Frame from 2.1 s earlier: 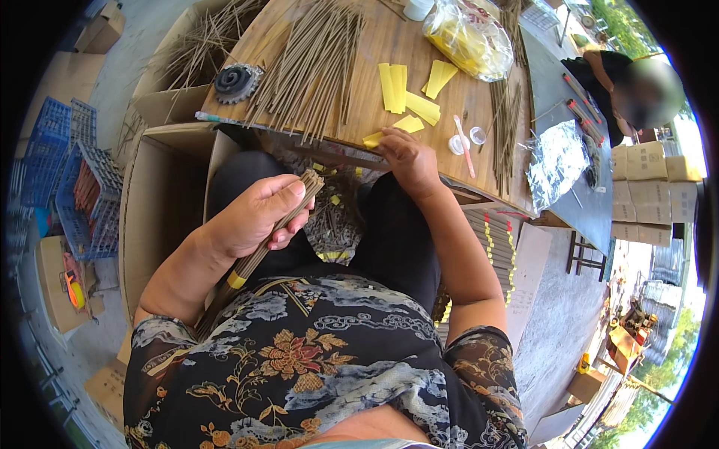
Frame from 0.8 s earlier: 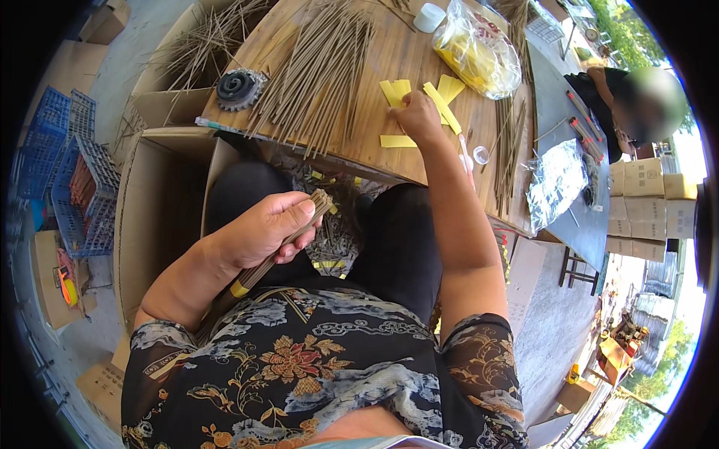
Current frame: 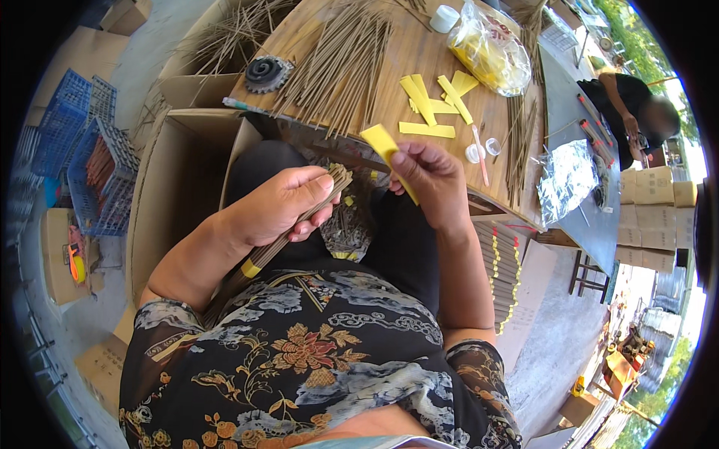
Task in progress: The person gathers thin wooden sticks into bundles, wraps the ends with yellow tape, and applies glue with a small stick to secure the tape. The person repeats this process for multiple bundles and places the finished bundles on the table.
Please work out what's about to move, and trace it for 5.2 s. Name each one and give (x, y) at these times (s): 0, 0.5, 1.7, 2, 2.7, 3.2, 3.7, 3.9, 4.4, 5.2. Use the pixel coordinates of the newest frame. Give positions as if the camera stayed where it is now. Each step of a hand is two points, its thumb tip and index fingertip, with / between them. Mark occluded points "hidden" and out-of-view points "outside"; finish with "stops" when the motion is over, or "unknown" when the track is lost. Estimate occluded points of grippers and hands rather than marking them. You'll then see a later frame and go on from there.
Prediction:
bundle of thin wooden sticks: (285, 236) (283, 263) (289, 284) (288, 284) (292, 286) (292, 286) (302, 276) (309, 279) (320, 297) (329, 295)
yellow tape strip: (389, 157) (375, 221) (341, 249) (339, 249) (343, 240) (346, 242) (351, 240) (347, 238) (341, 255) (361, 257)
left hand: (332, 178)/(335, 203) (340, 202)/(341, 223) (339, 234)/(345, 242) (337, 235)/(347, 238) (332, 232)/(353, 230) (336, 230)/(352, 244) (340, 234)/(354, 211) (344, 241)/(354, 203) (356, 263)/(371, 209) (367, 268)/(354, 201)
right hand: (397, 159)/(391, 157) (378, 226)/(375, 217) (350, 245)/(353, 246) (346, 244)/(350, 247) (347, 240)/(352, 247) (347, 244)/(352, 247) (354, 238)/(368, 237) (356, 247)/(354, 245) (373, 275)/(358, 260) (374, 281)/(377, 234)

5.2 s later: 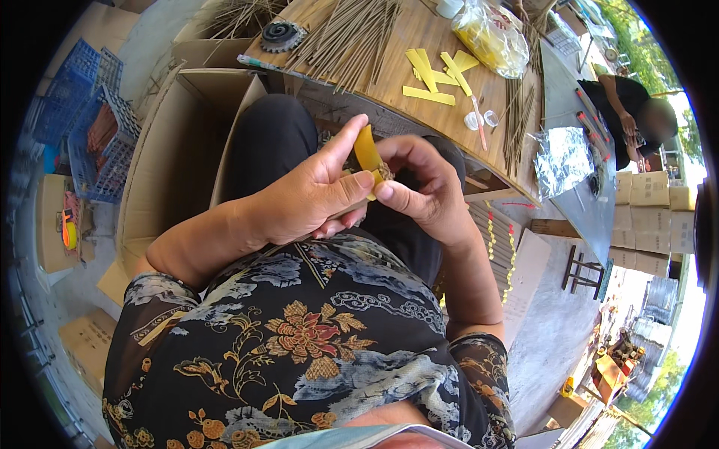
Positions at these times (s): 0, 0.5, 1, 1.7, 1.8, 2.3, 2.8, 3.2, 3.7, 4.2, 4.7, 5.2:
bundle of thin wooden sticks: (330, 216) (328, 206) (329, 202) (331, 217) (333, 220) (331, 231) (330, 234) (334, 233) (328, 222) (322, 208) (329, 218) (370, 224)
yellow tape strip: (368, 157) (375, 168) (373, 160) (366, 163) (368, 165) (367, 194) (378, 219) (383, 231) (384, 209) (369, 172) (374, 187) (414, 195)
left hand: (373, 177)/(359, 133) (366, 165)/(365, 131) (367, 161)/(359, 122) (379, 186)/(371, 126) (381, 188)/(371, 132) (385, 207)/(378, 152) (372, 204)/(388, 162) (381, 186)/(406, 173) (387, 179)/(394, 154) (367, 167)/(372, 167) (367, 168)/(387, 184) (415, 188)/(423, 181)
right hand: (378, 196)/(382, 154) (372, 188)/(391, 188) (384, 164)/(401, 169) (389, 194)/(377, 172) (391, 200)/(380, 178) (391, 215)/(385, 196) (391, 216)/(385, 203) (393, 226)/(386, 213) (422, 217)/(410, 176) (372, 192)/(380, 192) (374, 207)/(393, 195) (410, 218)/(432, 167)

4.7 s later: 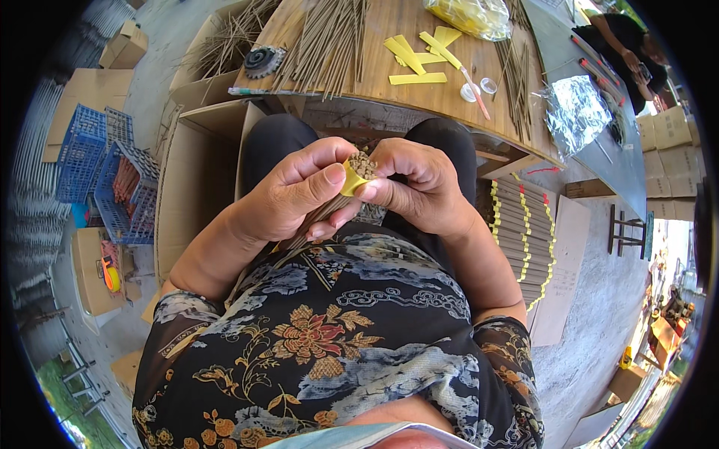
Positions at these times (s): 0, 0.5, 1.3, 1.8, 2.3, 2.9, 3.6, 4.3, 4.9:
bundle of thin wooden sticks: (315, 219) (337, 216) (398, 132) (403, 97) (397, 89) (400, 75) (382, 90) (366, 110) (353, 124)
yellow tape strip: (353, 181) (378, 179) (434, 87) (424, 60) (418, 63) (414, 45) (392, 38) (376, 34) (359, 41)
flat pale glue applicator stick: (475, 93) (475, 93) (475, 93) (479, 82) (483, 103) (487, 102) (487, 112) (445, 75) (400, 72)
left hand: (335, 163)/(365, 174) (374, 171)/(393, 162) (429, 71)/(437, 91) (416, 47)/(423, 56) (408, 52)/(422, 61) (397, 33)/(419, 42) (369, 19)/(405, 30) (344, 10)/(403, 15) (332, 21)/(394, 18)
right hand: (358, 200)/(379, 184) (378, 202)/(383, 145) (492, 90)/(495, 76) (485, 100)/(483, 104) (495, 110)/(492, 113) (497, 104)/(498, 109) (498, 120)/(497, 123) (471, 108)/(475, 88) (435, 104)/(433, 84)

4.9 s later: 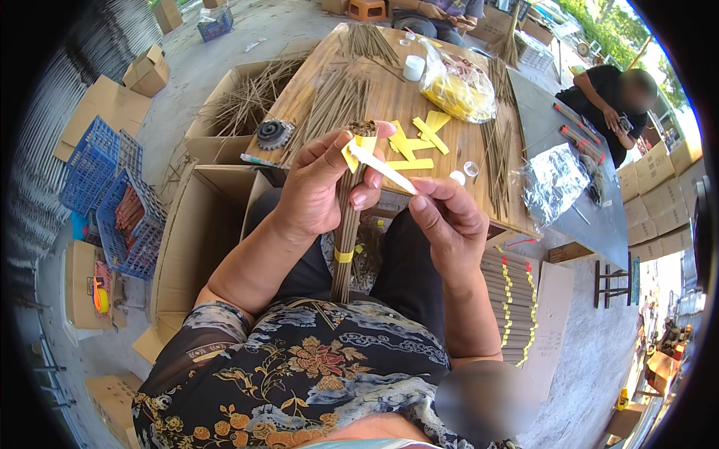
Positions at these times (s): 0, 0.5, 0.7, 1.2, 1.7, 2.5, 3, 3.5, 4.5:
bundle of thin wooden sticks: (348, 220) (342, 221) (342, 221) (341, 224) (341, 221) (341, 221) (342, 219) (344, 218) (365, 200)
yellow tape strip: (358, 150) (349, 153) (350, 153) (350, 162) (352, 154) (351, 155) (352, 152) (355, 151) (376, 141)
flat pale glue applicator stick: (389, 173) (379, 182) (382, 184) (394, 175) (393, 179) (395, 177) (399, 175) (402, 173) (418, 161)
left hand: (339, 134)/(387, 128) (331, 148)/(367, 133) (333, 145)/(378, 135) (332, 145)/(386, 141) (325, 134)/(382, 133) (325, 136)/(383, 132) (326, 132)/(384, 128) (330, 131)/(388, 129) (356, 124)/(405, 126)
right hand: (413, 204)/(413, 186) (413, 202)/(405, 193) (416, 206)/(407, 196) (422, 202)/(417, 188) (427, 203)/(422, 192) (432, 200)/(424, 192) (436, 196)/(431, 189) (436, 194)/(433, 186) (439, 187)/(442, 169)

